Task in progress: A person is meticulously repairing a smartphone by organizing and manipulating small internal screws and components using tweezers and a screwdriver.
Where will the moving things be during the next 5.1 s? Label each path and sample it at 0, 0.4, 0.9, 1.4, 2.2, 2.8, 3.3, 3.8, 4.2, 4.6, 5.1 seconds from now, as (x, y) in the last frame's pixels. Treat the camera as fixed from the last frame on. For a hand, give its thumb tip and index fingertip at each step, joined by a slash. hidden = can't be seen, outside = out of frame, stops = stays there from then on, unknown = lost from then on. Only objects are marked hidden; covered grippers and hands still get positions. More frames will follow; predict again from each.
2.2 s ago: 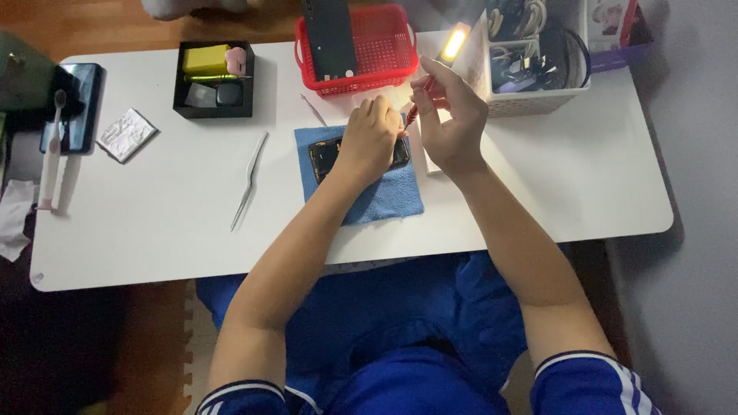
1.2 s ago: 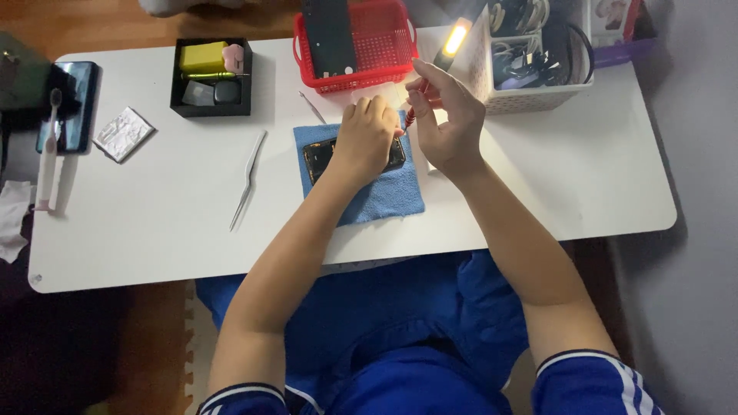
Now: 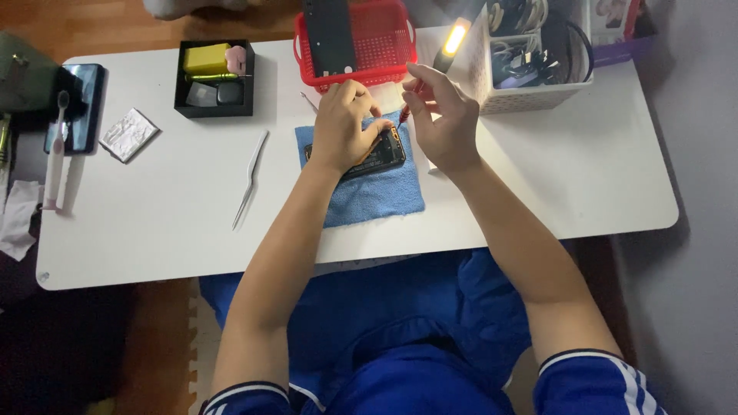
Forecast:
red precision screwdriver: (411, 103) (405, 107) (407, 107) (407, 110) (405, 119) (404, 123) (403, 119) (400, 120) (402, 119) (404, 115) (403, 108)
right hand: (408, 92)/(410, 68) (402, 97)/(404, 78) (406, 95)/(406, 77) (404, 96)/(403, 80) (399, 104)/(394, 88) (396, 106)/(391, 96) (404, 99)/(391, 82) (401, 103)/(389, 80) (405, 97)/(390, 76) (406, 96)/(394, 75) (398, 101)/(385, 78)

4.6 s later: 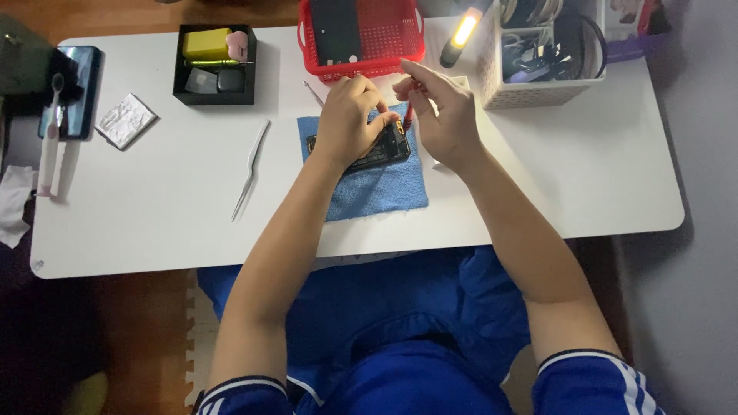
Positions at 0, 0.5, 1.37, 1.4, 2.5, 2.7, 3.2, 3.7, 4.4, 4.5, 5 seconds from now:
red precision screwdriver: (411, 107) (410, 100) (410, 99) (410, 99) (404, 102) (406, 101) (405, 100) (406, 102) (416, 98) (422, 94) (423, 95)
left hand: (397, 115)/(382, 112) (397, 114)/(382, 111) (397, 112)/(381, 112) (396, 112)/(381, 112) (389, 110)/(378, 110) (390, 110)/(379, 110) (397, 111)/(380, 111) (391, 111)/(378, 111) (388, 100)/(376, 103) (389, 97)/(383, 99) (409, 139)/(392, 137)
right hand: (414, 88)/(402, 66) (405, 93)/(393, 69) (402, 97)/(396, 63) (401, 97)/(395, 63) (388, 112)/(385, 71) (399, 110)/(386, 73) (402, 108)/(386, 70) (388, 114)/(386, 73) (406, 101)/(399, 65) (418, 87)/(416, 53) (419, 85)/(420, 54)

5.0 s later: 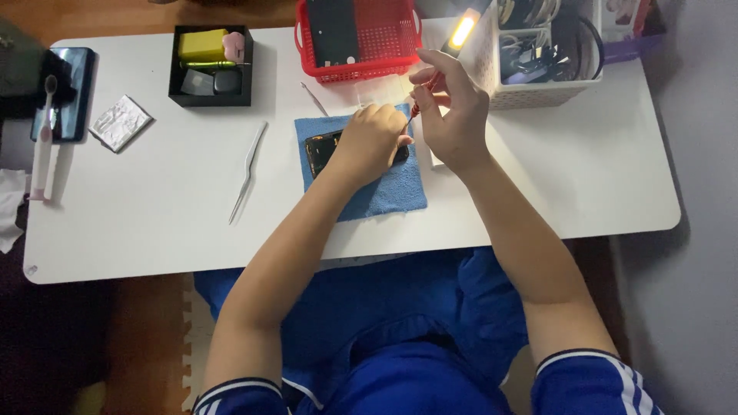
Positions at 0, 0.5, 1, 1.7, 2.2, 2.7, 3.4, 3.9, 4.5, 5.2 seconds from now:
red precision screwdriver: (423, 97) (422, 96) (429, 94) (426, 95) (424, 95) (420, 97) (408, 103) (407, 105) (407, 105) (400, 114)
left hand: (408, 140)/(392, 139) (402, 127)/(396, 128) (391, 124)/(395, 125) (377, 119)/(385, 118) (367, 93)/(366, 95) (379, 95)/(362, 97) (384, 98)/(369, 105) stops
right hand: (420, 87)/(420, 56) (420, 82)/(424, 53) (429, 79)/(432, 49) (425, 82)/(428, 52) (417, 87)/(427, 52) (412, 89)/(421, 58) (398, 107)/(398, 78) (398, 105)/(396, 78) (398, 104)/(397, 76) (396, 103)/(388, 86)

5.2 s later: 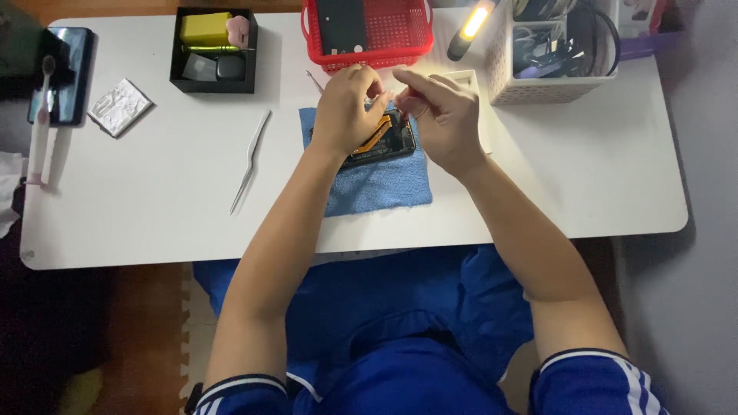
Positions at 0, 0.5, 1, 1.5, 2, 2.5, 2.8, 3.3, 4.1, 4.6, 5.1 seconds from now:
right hand: (403, 94)/(396, 76) (405, 92)/(401, 58) (412, 89)/(403, 61) (402, 94)/(394, 69) (389, 105)/(390, 83) (393, 100)/(395, 82) (401, 94)/(396, 72) (397, 96)/(395, 75) (407, 94)/(399, 74) stops

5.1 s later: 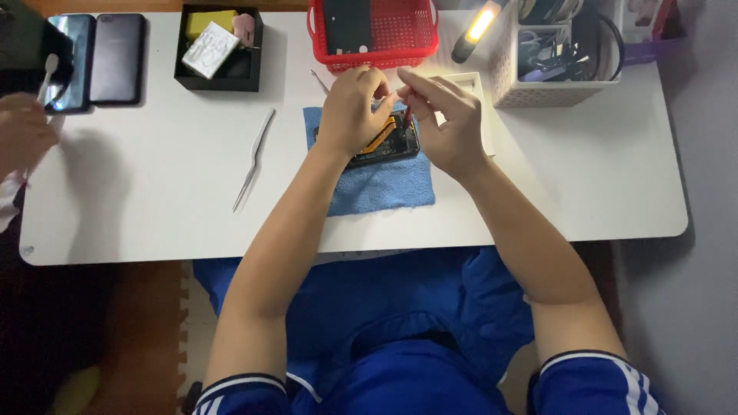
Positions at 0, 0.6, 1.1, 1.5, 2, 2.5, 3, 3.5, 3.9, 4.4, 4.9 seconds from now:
red precision screwdriver: (409, 108) (410, 98) (430, 94) (427, 94) (427, 94) (432, 91) (420, 111) (413, 116) stops
left hand: (394, 95)/(380, 98) (398, 95)/(387, 86) (408, 130)/(398, 124) (414, 137)/(402, 123) (412, 126)/(400, 127) (373, 83)/(375, 84) (384, 87)/(382, 83) stops
right hand: (411, 93)/(401, 74) (401, 98)/(398, 73) (438, 72)/(440, 43) (438, 71)/(446, 41) (441, 71)/(449, 42) (444, 67)/(451, 39) (423, 85)/(428, 61) (410, 94)/(409, 75) (407, 97)/(404, 76) stops

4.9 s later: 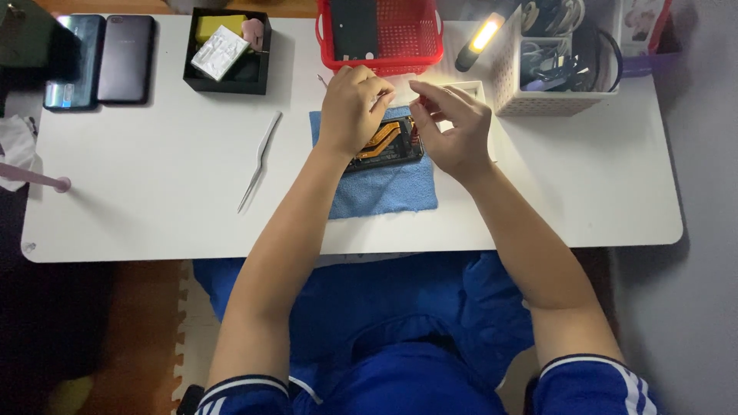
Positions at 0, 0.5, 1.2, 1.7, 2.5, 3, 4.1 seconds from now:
right hand: (414, 103)/(412, 86) (399, 115)/(402, 97) (408, 111)/(401, 101) (398, 119)/(398, 98) (410, 117)/(400, 95) (397, 122)/(397, 99) (400, 132)/(390, 115)

